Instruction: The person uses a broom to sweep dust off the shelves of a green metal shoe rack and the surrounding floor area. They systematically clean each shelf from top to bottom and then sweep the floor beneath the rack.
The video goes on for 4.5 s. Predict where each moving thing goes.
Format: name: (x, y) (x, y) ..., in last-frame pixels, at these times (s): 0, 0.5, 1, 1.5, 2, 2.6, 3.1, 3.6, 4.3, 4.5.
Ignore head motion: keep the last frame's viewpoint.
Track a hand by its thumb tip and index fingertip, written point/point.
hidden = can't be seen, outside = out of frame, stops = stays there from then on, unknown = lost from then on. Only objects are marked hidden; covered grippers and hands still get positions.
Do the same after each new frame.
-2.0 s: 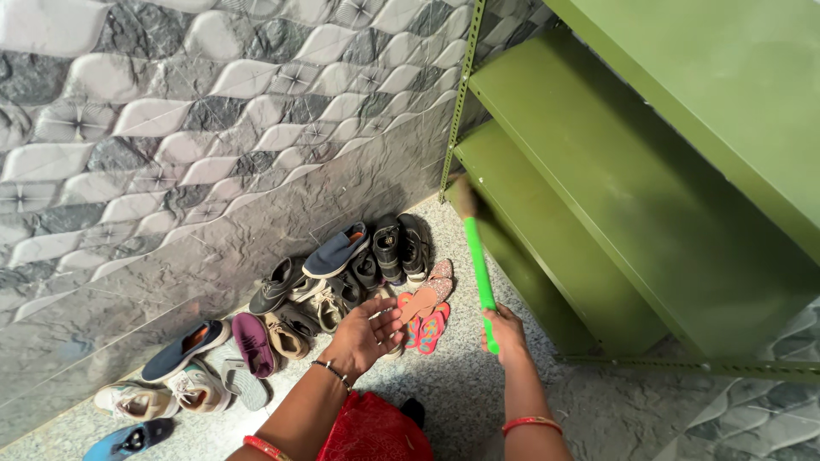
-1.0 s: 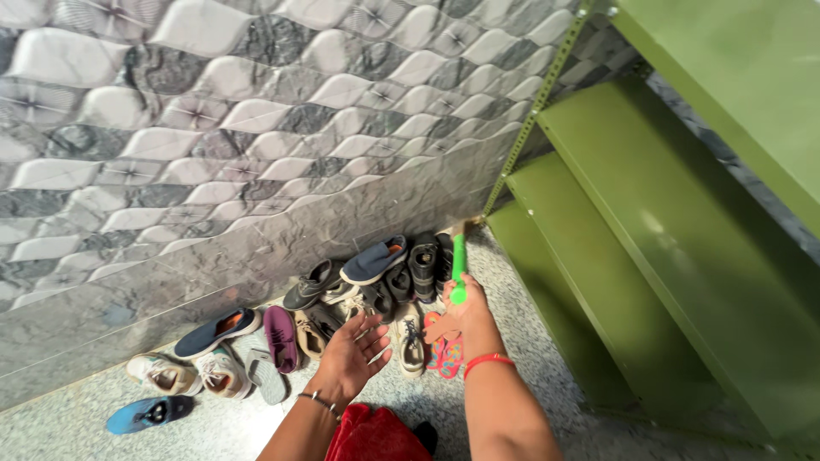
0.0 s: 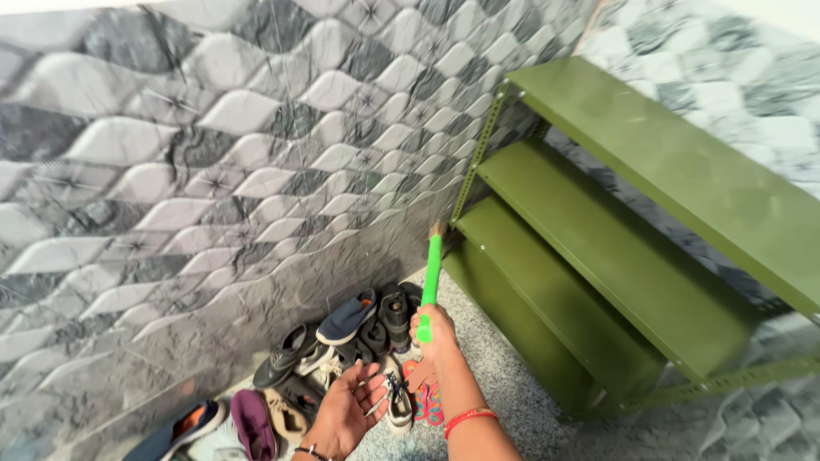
grass broom with green handle: (433, 260) (429, 243) (439, 242) (451, 232) (548, 211) (578, 140) (652, 198) outside outside outside
left hand: (357, 364)/(375, 369) (342, 360)/(362, 367) (352, 362)/(373, 370) (351, 357)/(371, 362) (364, 361)/(382, 366) (412, 294)/(430, 300) (491, 283)/(507, 292) (600, 361)/(615, 374) outside outside
right hand: (419, 306)/(424, 306) (401, 311)/(407, 309) (405, 325)/(412, 318) (448, 336)/(462, 325) (666, 431)/(619, 389) (620, 279)/(596, 260) (675, 298)/(651, 285) outside outside outside

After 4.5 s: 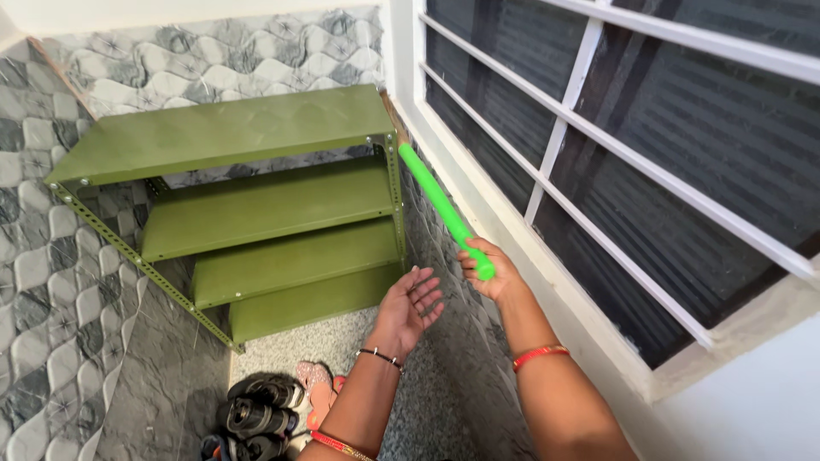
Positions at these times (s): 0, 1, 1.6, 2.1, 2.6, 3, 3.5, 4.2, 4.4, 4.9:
grass broom with green handle: (422, 175) (413, 246) (409, 264) (412, 284) (410, 308) (415, 300) (410, 273) (350, 196) (325, 194) (208, 202)
left hand: (415, 269)/(430, 273) (353, 282)/(364, 284) (347, 292)/(354, 295) (339, 297)/(349, 298) (307, 337)/(321, 335) (310, 378)/(324, 370) (376, 338)/(379, 328) (297, 329)/(321, 311) (261, 326)/(310, 308) (209, 328)/(265, 308)
right hand: (471, 240)/(471, 236) (425, 276)/(425, 275) (414, 284)/(415, 288) (414, 306)/(415, 310) (413, 325)/(415, 329) (421, 330)/(424, 331) (398, 319)/(401, 320) (315, 302)/(328, 276) (287, 267)/(308, 252) (228, 269)/(242, 254)

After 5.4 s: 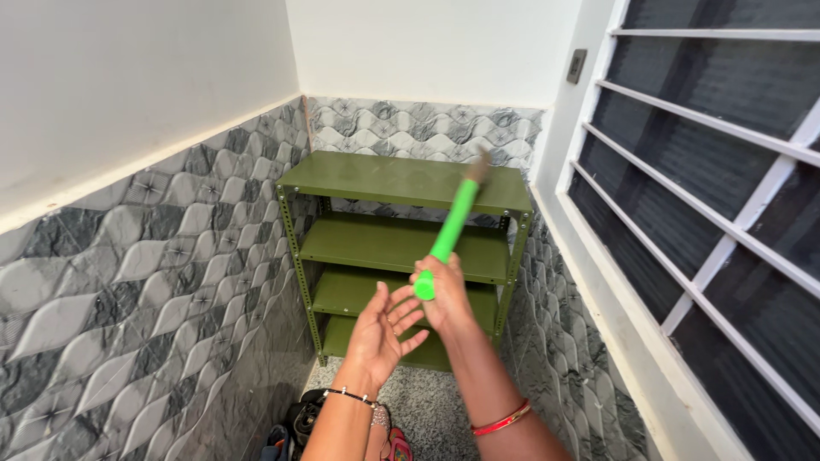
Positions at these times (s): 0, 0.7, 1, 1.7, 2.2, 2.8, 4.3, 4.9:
grass broom with green handle: (459, 210) (340, 206) (312, 211) (510, 188) (455, 144) (323, 122) (597, 95) (387, 75)
left hand: (379, 284)/(414, 291) (323, 304)/(345, 306) (321, 304)/(341, 305) (394, 295)/(410, 296) (362, 292)/(378, 290) (258, 315)/(280, 308) (497, 194)/(503, 192) (335, 194)/(344, 195)
right hand: (420, 261)/(435, 254) (339, 265)/(349, 257) (344, 256)/(348, 256) (459, 253)/(473, 245) (427, 198)/(439, 191) (306, 160)/(312, 158) (660, 77)/(666, 89) (369, 52)/(370, 55)

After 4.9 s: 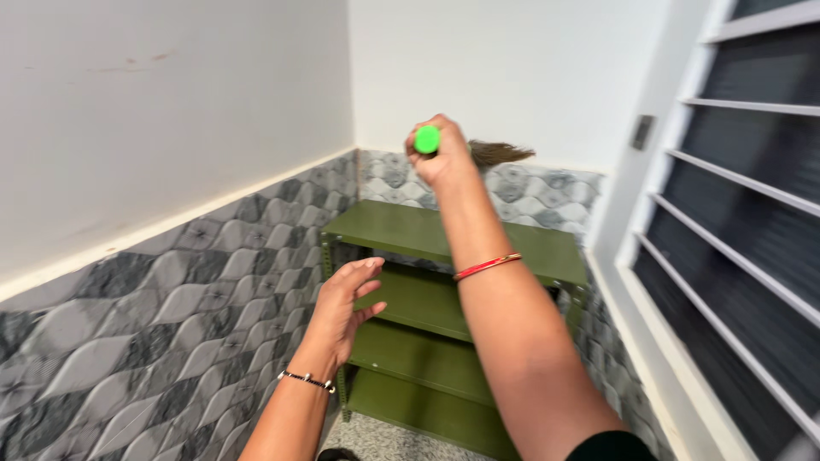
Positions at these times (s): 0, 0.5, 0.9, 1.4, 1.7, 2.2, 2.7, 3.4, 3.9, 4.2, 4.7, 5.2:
grass broom with green handle: (442, 143) (414, 146) (337, 149) (350, 189) (346, 227) (410, 245) (415, 271) (409, 246) (568, 291) (568, 290) (446, 247) (358, 226)
left hand: (371, 265)/(381, 264) (310, 275)/(322, 275) (289, 287)/(300, 286) (327, 292)/(337, 292) (375, 243)/(387, 251) (482, 248)/(492, 250) (447, 303)/(445, 306) (356, 316)/(360, 315) (476, 328)/(479, 326) (511, 338)/(505, 324) (418, 300)/(415, 284) (345, 289)/(343, 279)
right hand: (426, 121)/(427, 124) (328, 135)/(355, 148) (298, 149)/(302, 151) (381, 230)/(382, 223) (464, 308)/(426, 265) (750, 401)/(664, 321) (483, 345)/(464, 308) (415, 264)/(412, 267) (519, 305)/(528, 308) (519, 307)/(530, 307) (413, 265)/(415, 267) (339, 252)/(345, 254)

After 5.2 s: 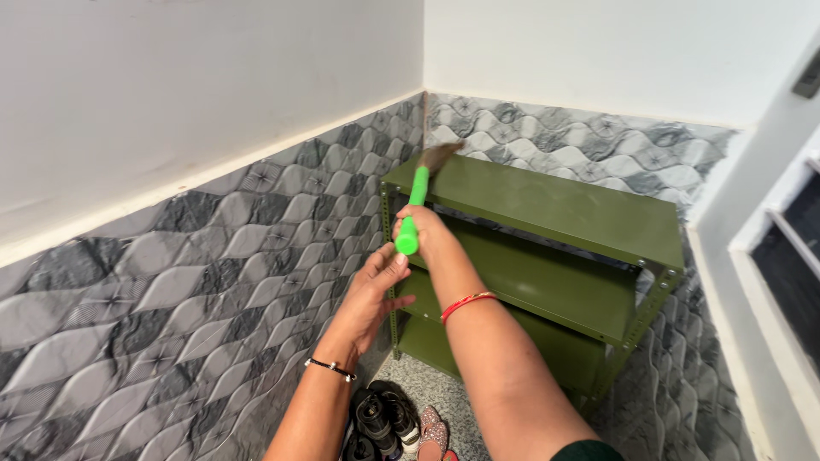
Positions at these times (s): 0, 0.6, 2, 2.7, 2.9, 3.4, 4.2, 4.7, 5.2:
grass broom with green handle: (419, 187) (418, 233) (371, 257) (662, 344) (732, 371) (738, 330) (495, 275) (403, 225) (570, 247)
left hand: (401, 258)/(399, 245) (432, 284)/(410, 287) (361, 302)/(357, 302) (611, 359)/(609, 362) (639, 364)/(634, 371) (586, 340)/(589, 349) (475, 322)/(476, 349) (389, 283)/(396, 285) (486, 289)/(482, 291)
right hand: (398, 213)/(403, 215) (453, 282)/(451, 278) (375, 294)/(371, 294) (690, 409)/(671, 402) (746, 421)/(725, 410) (707, 401)/(715, 395) (484, 331)/(485, 320) (423, 245)/(422, 252) (594, 279)/(582, 277)

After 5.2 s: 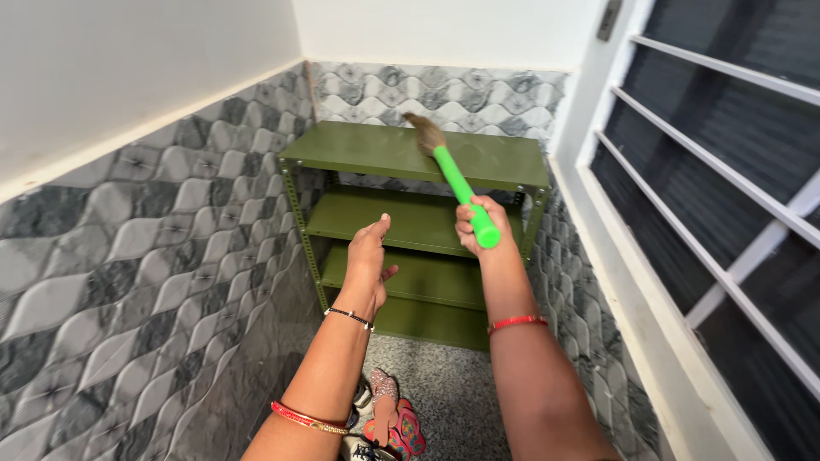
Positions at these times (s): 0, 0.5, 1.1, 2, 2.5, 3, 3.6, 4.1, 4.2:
grass broom with green handle: (452, 174) (548, 191) (575, 239) (531, 282) (512, 330) (507, 348) (435, 328) (379, 267) (411, 262)
left hand: (385, 217)/(384, 225) (443, 225)/(442, 235) (496, 258)/(495, 267) (538, 269)/(534, 276) (510, 294)/(506, 302) (489, 304)/(488, 310) (439, 326)/(440, 330) (377, 318)/(376, 319) (389, 320)/(389, 320)
right hand: (476, 196)/(467, 199) (564, 226)/(557, 226) (605, 294)/(600, 287) (540, 361)/(546, 347) (512, 370)/(519, 362) (508, 371)/(508, 375) (472, 357)/(470, 362) (447, 337)/(438, 324) (441, 329)/(438, 319)

